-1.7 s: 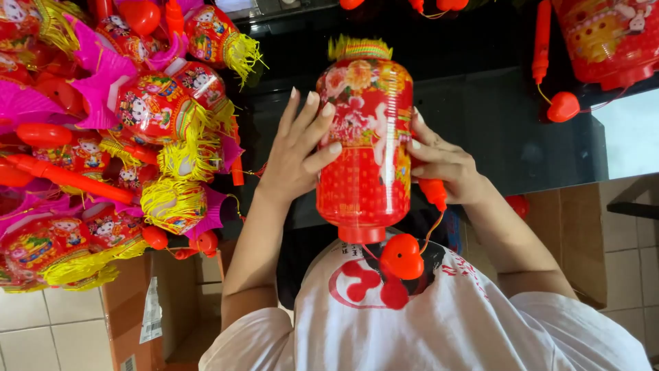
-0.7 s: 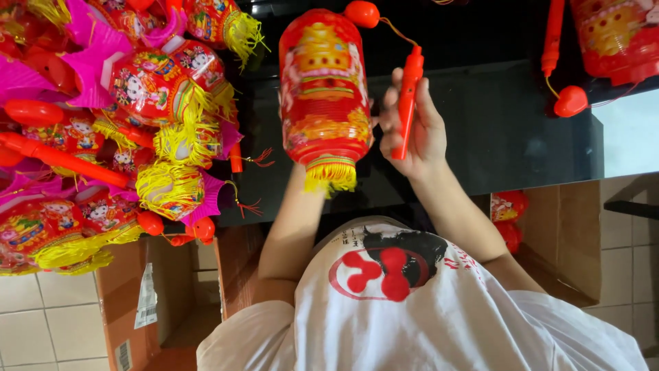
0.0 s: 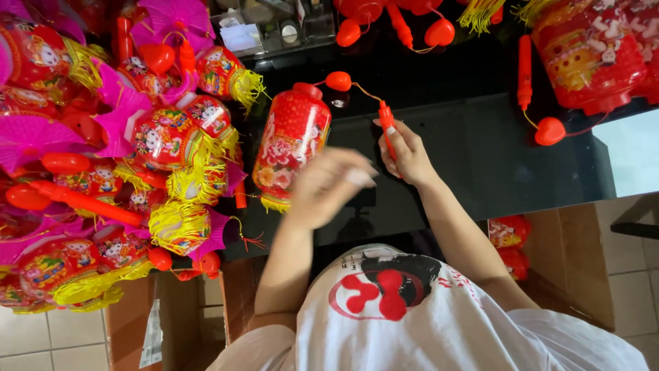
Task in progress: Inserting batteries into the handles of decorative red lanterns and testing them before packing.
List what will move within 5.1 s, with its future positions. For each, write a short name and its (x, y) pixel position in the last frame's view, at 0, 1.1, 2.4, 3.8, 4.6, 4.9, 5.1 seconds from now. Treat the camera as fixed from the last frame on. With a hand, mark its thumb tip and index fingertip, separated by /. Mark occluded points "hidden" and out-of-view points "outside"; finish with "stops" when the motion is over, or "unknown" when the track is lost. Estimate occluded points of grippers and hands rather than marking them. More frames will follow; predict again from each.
red plastic lantern handle: (388, 129) (380, 138) (378, 122) (352, 143) (414, 101) (363, 129) (371, 112)
blue and white battery: hidden hidden hidden (337, 113) (350, 131) (353, 128) (361, 114)
left hand: (364, 175)/(368, 166) (372, 119)/(377, 105) (350, 109)/(354, 98) (321, 99)/(334, 95) (332, 104)/(347, 98) (339, 114)/(353, 110) (333, 105)/(346, 97)
right hand: (387, 123)/(373, 130) (381, 136)/(367, 132) (392, 135)/(396, 125) (363, 165)/(360, 163) (433, 67)/(425, 67) (349, 135)/(356, 124) (360, 123)/(365, 104)

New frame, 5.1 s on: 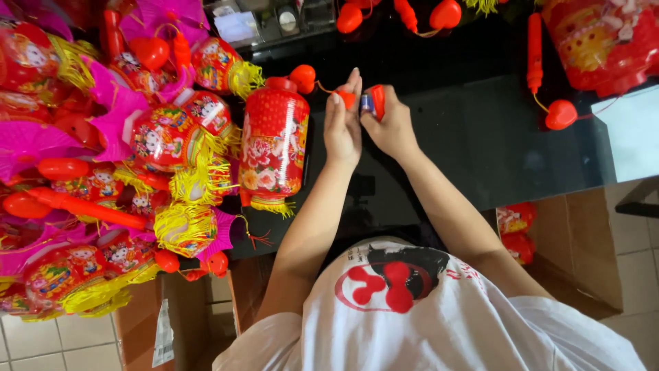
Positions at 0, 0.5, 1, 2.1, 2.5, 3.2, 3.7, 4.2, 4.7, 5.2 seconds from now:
red plastic lantern handle: (377, 101) (402, 65) (386, 115) (372, 113) (371, 110) (371, 114) (373, 114) (372, 106) stops
blue and white battery: (367, 103) (370, 84) stops
blue and white battery: (351, 113) (355, 106) (358, 99) stops
left hand: (338, 95)/(351, 87) (338, 90)/(346, 83) (340, 89)/(347, 83) (344, 90)/(349, 77) (345, 93)/(352, 77) (347, 97)/(350, 77) stops
right hand: (365, 113)/(370, 93) (387, 66)/(393, 57) (385, 128)/(398, 121) (381, 128)/(389, 121) (382, 124)/(386, 120) (376, 131)/(389, 120) (384, 128)/(393, 135) (400, 113)/(396, 140) (408, 105)/(395, 130) (406, 107)/(392, 121)

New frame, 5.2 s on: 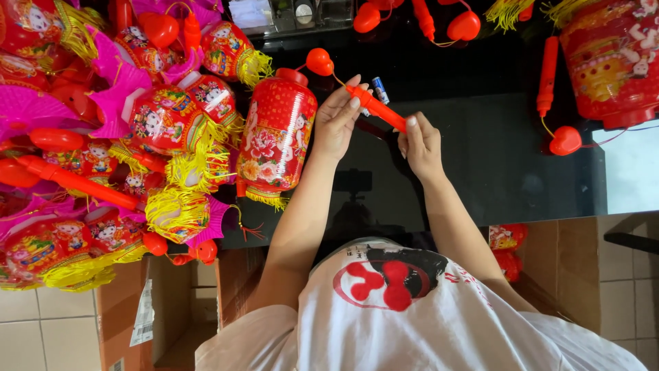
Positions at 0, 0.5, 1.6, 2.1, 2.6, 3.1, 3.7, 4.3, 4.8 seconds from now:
red cylindrical lantern with yellow tassel: (276, 133) (276, 133) (276, 133) (276, 133) (276, 133) (276, 133) (319, 125) (453, 183) (539, 228)
red plastic lantern handle: (380, 110) (385, 113) (377, 109) (382, 116) (378, 116) (391, 103) (407, 119) (536, 211) (591, 273)
left hand: (356, 101)/(355, 80) (355, 100)/(354, 79) (361, 102)/(361, 81) (367, 106)/(362, 80) (371, 111)/(365, 88) (396, 144)/(381, 109) (341, 174)/(273, 110) (426, 248)/(444, 159) (488, 258)/(495, 242)
right hand: (412, 117)/(396, 130) (392, 129)/(400, 121) (396, 121)/(391, 135) (388, 131)/(392, 128) (394, 127)/(390, 136) (402, 117)/(399, 121) (409, 144)/(409, 123) (496, 203)/(495, 173) (546, 262)/(535, 250)

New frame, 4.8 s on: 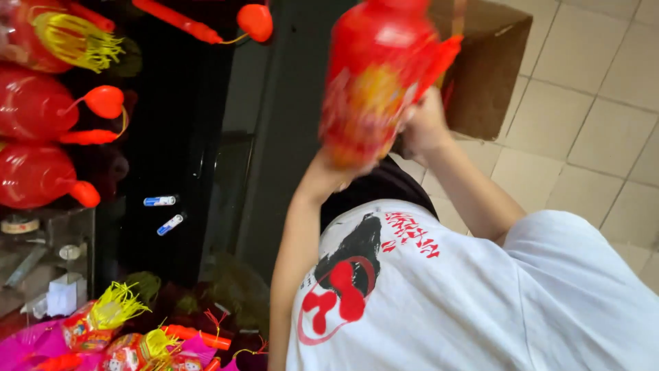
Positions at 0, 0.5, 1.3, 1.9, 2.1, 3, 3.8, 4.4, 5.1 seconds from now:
red cylindrical lantern with yellow tassel: (379, 82) (395, 80) (385, 84) hidden hidden hidden hidden hidden hidden
red cylindrical lantern with yellow tassel: outside outside outside outside outside (257, 8) (129, 252) (98, 227) (103, 190)
left hand: (365, 166)/(361, 142) (365, 138)/(365, 117) (324, 125)/(323, 107) (309, 129)/(309, 110) (307, 126)/(308, 109) (243, 175)/(201, 146) (163, 271)/(85, 244) (155, 275)/(110, 243) (162, 254)/(166, 256)
right hand: (400, 110)/(395, 102) (410, 74)/(407, 81) (378, 59)/(392, 66) outside (270, 6)/outside outside (195, 258)/(124, 196) (166, 243)/(101, 184) (149, 209)/(92, 159)

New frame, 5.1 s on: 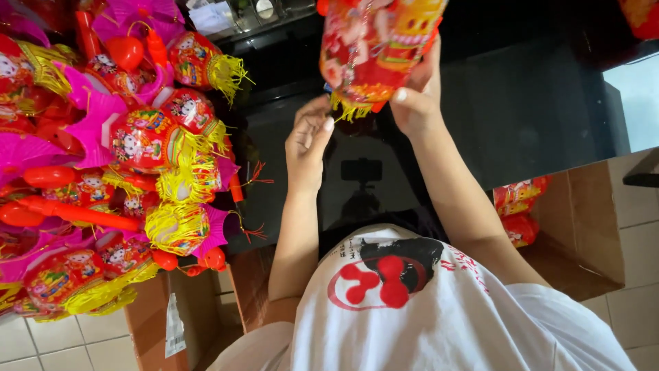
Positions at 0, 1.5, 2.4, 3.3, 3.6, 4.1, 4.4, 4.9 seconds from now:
red cylindrical lantern with yellow tassel: (379, 43) (322, 71) (344, 83) (381, 52) (389, 47) (376, 56) (372, 52) (340, 83)
left hand: (329, 122)/(330, 126) (322, 135)/(306, 74) (307, 109)/(316, 81) (358, 146)/(357, 122) (340, 151)/(338, 141) (294, 128)/(314, 71) (277, 129)/(303, 71) (291, 137)/(315, 76)
right hand: (394, 93)/(415, 22) (374, 108)/(362, 68) (388, 117)/(368, 65) (404, 96)/(392, 60) (408, 95)/(392, 61) (407, 96)/(385, 58) (400, 95)/(385, 50) (379, 108)/(361, 62)

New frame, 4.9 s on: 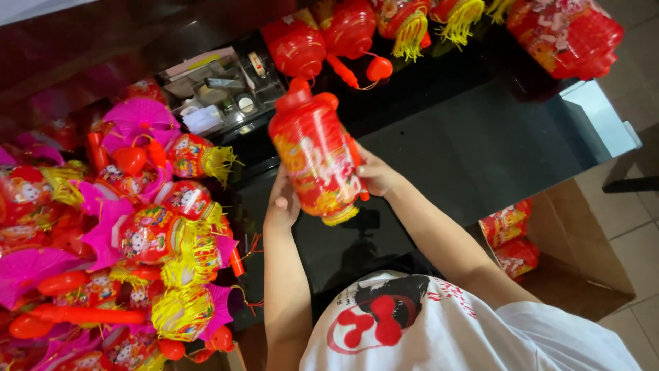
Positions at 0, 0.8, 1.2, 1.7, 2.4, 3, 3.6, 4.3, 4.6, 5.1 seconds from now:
red cylindrical lantern with yellow tassel: (316, 155) (312, 128) (336, 126) (346, 108) (329, 125) (292, 144) (300, 134) (296, 141) (300, 136) (293, 155)
left hand: (280, 207)/(295, 151) (328, 201)/(326, 180) (321, 199)/(316, 215) (303, 181)/(315, 170) (271, 190)/(271, 146) (276, 177)/(293, 155) (282, 167)/(285, 145) (278, 183)/(297, 159) (284, 173)/(266, 139) (266, 189)/(282, 186)
right hand: (353, 170)/(331, 134) (346, 176)/(324, 131) (362, 162)/(343, 122) (364, 148)/(354, 112) (352, 166)/(342, 125) (354, 125)/(336, 111) (357, 126)/(335, 112) (362, 134)/(341, 120) (367, 133)/(345, 118) (353, 139)/(332, 128)

